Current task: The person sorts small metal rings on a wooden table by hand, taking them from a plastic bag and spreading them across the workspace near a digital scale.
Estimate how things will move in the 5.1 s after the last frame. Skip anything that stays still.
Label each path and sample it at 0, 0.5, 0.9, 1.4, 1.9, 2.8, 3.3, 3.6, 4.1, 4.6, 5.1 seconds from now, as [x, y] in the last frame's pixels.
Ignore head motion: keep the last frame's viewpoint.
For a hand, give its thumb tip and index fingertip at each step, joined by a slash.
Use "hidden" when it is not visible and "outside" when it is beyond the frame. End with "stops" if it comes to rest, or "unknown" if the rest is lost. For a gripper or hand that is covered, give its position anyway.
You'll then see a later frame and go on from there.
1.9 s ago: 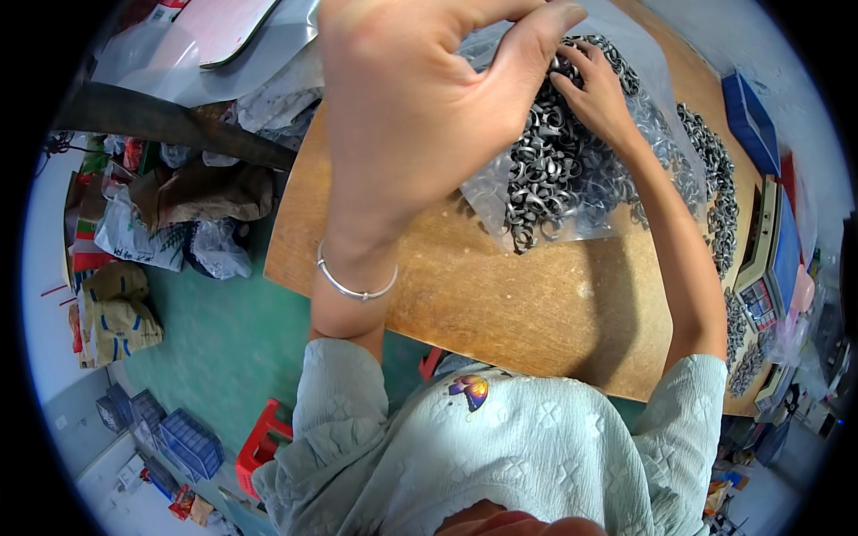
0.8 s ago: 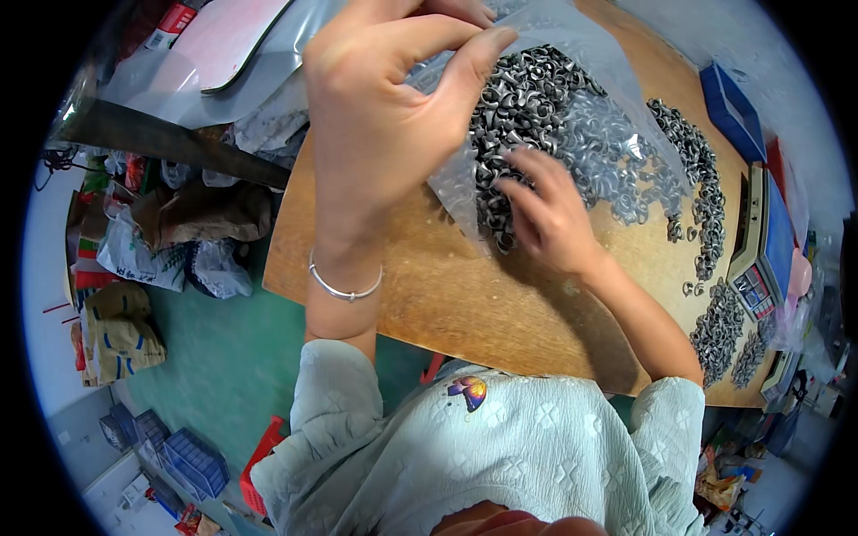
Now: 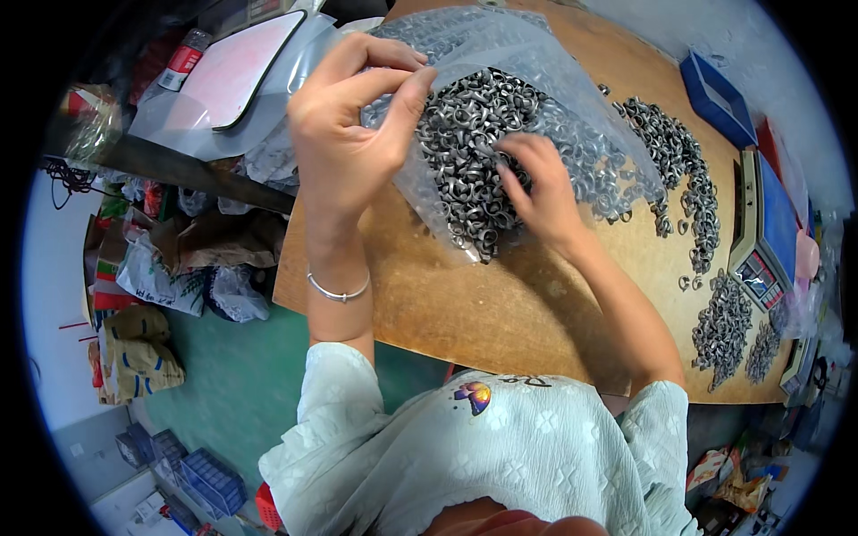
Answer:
clear plastic bag of metal rings: [509, 121] [504, 121] [518, 139] [487, 115] [486, 112] [488, 128] stops
tangled cluster of metal rings: hidden hidden hidden hidden hidden hidden hidden hidden hidden [545, 301] [559, 311]
left hand: [421, 74]/[422, 82] [427, 76]/[427, 83] [484, 118]/[467, 96] [494, 222]/[507, 187] [458, 171]/[442, 137] [603, 209]/[599, 182] [585, 279]/[603, 267] [566, 301]/[581, 291] [540, 275]/[540, 235] [510, 302]/[517, 266] [508, 312]/[518, 291]
right hand: [495, 179]/[495, 150] [484, 233]/[471, 188] [596, 223]/[615, 209] [534, 199]/[535, 215] [513, 180]/[512, 199] [639, 144]/[659, 127] [618, 259]/[615, 243] [647, 290]/[646, 278] [636, 290]/[648, 270] [614, 295]/[611, 277] [572, 300]/[572, 288]

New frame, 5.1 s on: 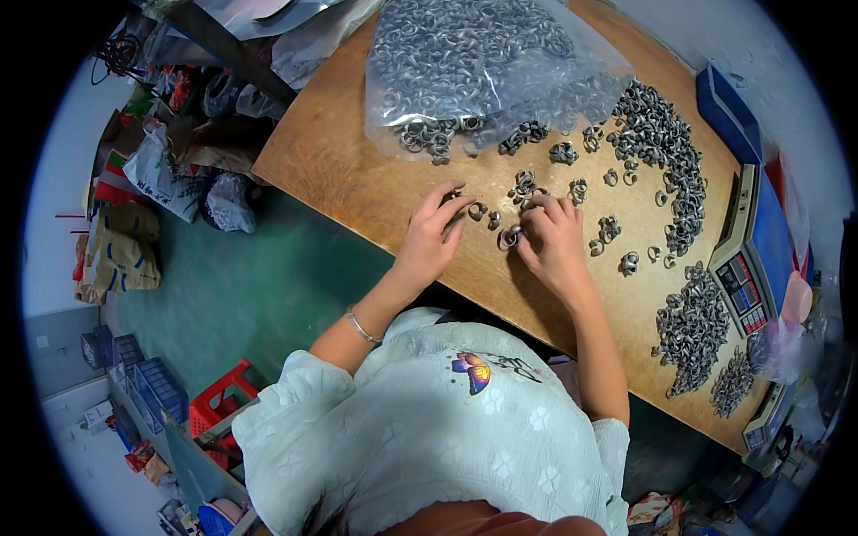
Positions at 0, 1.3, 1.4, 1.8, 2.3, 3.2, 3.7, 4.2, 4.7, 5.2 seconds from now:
tangled cluster of metal rings: [511, 237] [534, 240] [535, 240] [536, 243] [532, 242] [535, 234] [530, 235] [534, 237] [533, 242] [538, 253]
left hand: [457, 222]/[471, 201] [518, 235]/[528, 227] [521, 234]/[528, 218] [517, 247]/[525, 240] [520, 244]/[526, 232] [521, 234]/[527, 224] [517, 229]/[522, 219] [516, 225]/[532, 210] [517, 242]/[532, 231] [522, 249]/[532, 245]
right hand: [527, 231]/[529, 217] [551, 236]/[538, 229] [550, 236]/[540, 226] [546, 239]/[543, 230] [546, 240]/[541, 233] [543, 241]/[535, 235] [538, 240]/[537, 227] [546, 237]/[540, 229] [549, 237]/[542, 230] [550, 244]/[540, 246]

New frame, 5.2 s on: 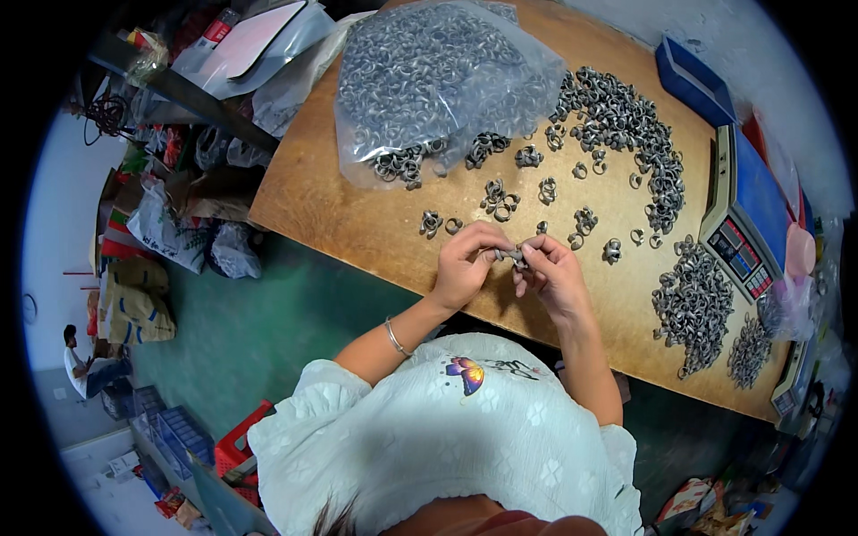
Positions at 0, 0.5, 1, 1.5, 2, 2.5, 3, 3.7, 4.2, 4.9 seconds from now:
tangled cluster of metal rings: [515, 256] [514, 254] [548, 275] [633, 277] hidden hidden hidden hidden hidden hidden
left hand: [500, 255]/[507, 249] [498, 245]/[504, 238] [468, 236]/[488, 217] [492, 228]/[496, 197] [526, 225]/[544, 210] [550, 231]/[570, 214] [579, 232]/[593, 212] [612, 245]/[637, 214] [571, 251]/[592, 243] [520, 285]/[549, 258]
right hand: [526, 246]/[517, 249] [529, 248]/[521, 250] [557, 268]/[547, 258] [619, 260]/[625, 252] [579, 244]/[582, 232] [644, 213]/[649, 196] [634, 237]/[630, 211] [670, 233]/[675, 205] [672, 225]/[675, 219] [655, 230]/[641, 235]

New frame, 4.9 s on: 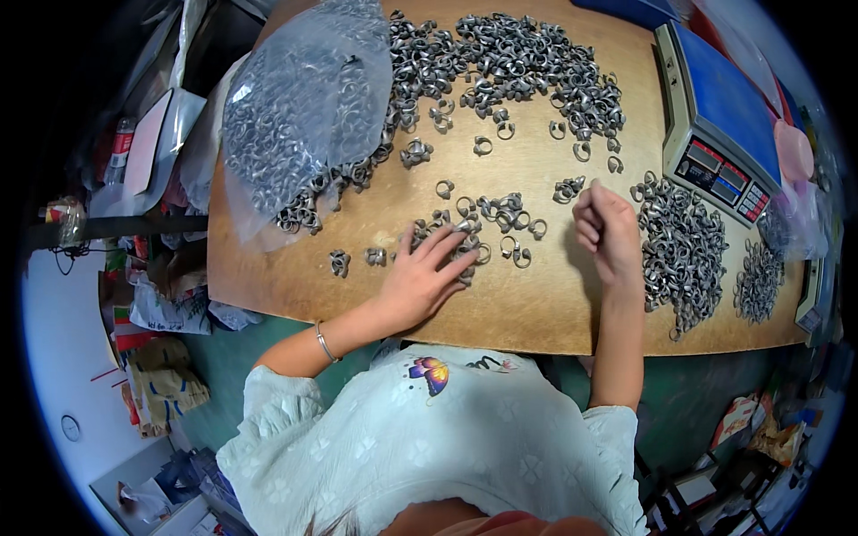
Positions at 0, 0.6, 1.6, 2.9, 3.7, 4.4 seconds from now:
clear plastic bag of metal rings: [306, 114] [306, 114] [280, 109] [247, 150] stops
left hand: [457, 288]/[477, 253] [376, 199]/[361, 158] [256, 98]/[262, 100] [366, 204]/[364, 178] [362, 203]/[365, 183] [358, 205]/[354, 187]
right hand: [592, 186]/[576, 197] [545, 208]/[541, 197] [311, 190]/[333, 165] [445, 190]/[447, 184] [425, 165]/[423, 157] [405, 169]/[409, 163]

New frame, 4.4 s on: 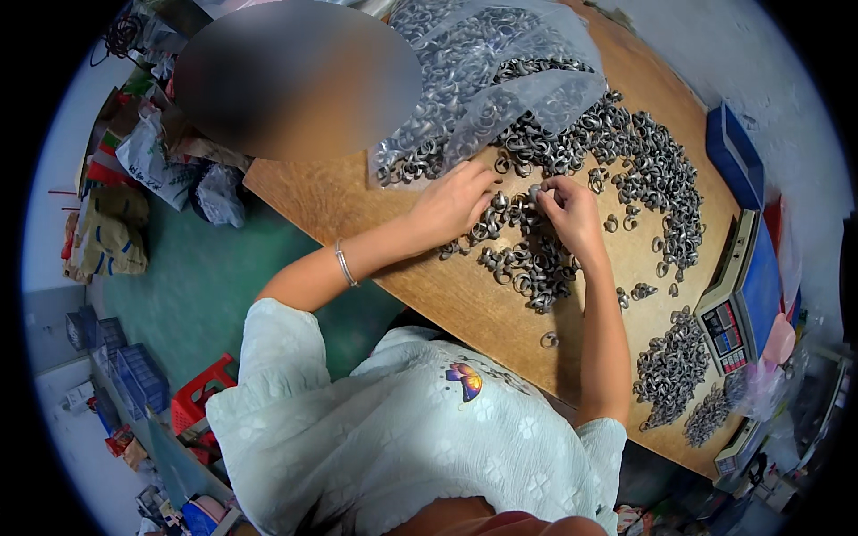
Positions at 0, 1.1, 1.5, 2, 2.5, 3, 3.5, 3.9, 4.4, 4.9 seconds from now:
tangled cluster of metal rings: hidden [521, 156] [525, 167] [527, 196] [536, 202] [546, 213] [561, 218] [566, 227] [564, 229] [565, 235]
left hand: [489, 198]/[496, 181] [513, 179]/[510, 167] [521, 169]/[524, 171] [515, 185]/[525, 188] [522, 187]/[527, 188] [535, 205]/[543, 197] [544, 222]/[554, 206] [547, 218]/[552, 214] [545, 213]/[550, 212] [545, 229]/[549, 226]
right hand: [539, 195]/[543, 191] [588, 238]/[587, 228] [582, 238]/[567, 228] [526, 209]/[533, 184] [544, 211]/[542, 196] [549, 223]/[543, 215] [560, 229]/[552, 224] [569, 228]/[561, 228] [553, 230]/[550, 230] [565, 232]/[557, 236]

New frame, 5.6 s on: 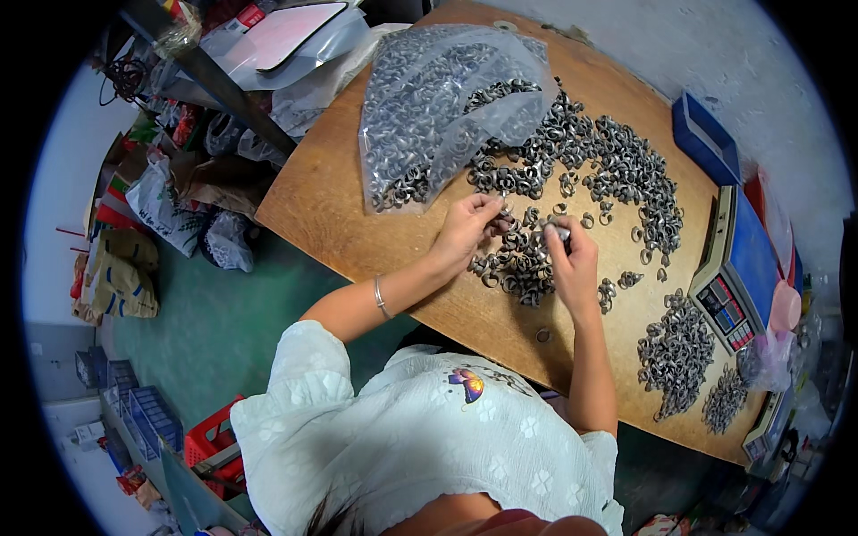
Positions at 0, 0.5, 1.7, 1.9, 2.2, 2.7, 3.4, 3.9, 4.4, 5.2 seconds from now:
tangled cluster of metal rings: [558, 233] [556, 252] [696, 309] hidden hidden hidden hidden hidden hidden hidden
tangled cluster of metal rings: hidden hidden hidden hidden [542, 195] [566, 243] [596, 252] [581, 273] [583, 274] [595, 331]
left hand: [502, 202]/[507, 211] [540, 254]/[545, 242] [505, 176]/[512, 169] [495, 169]/[501, 161] [487, 201]/[501, 187] [556, 247]/[560, 232] [529, 210]/[545, 201] [573, 279]/[572, 269] [585, 283]/[583, 264] [594, 308]/[604, 312]
right hand: [544, 230]/[545, 230] [558, 238]/[542, 251] [692, 303]/[699, 294] [561, 223]/[566, 218] [544, 201]/[550, 205] [574, 238]/[571, 241] [601, 248]/[592, 244] [590, 274]/[580, 278] [594, 280]/[586, 273] [574, 304]/[570, 298]

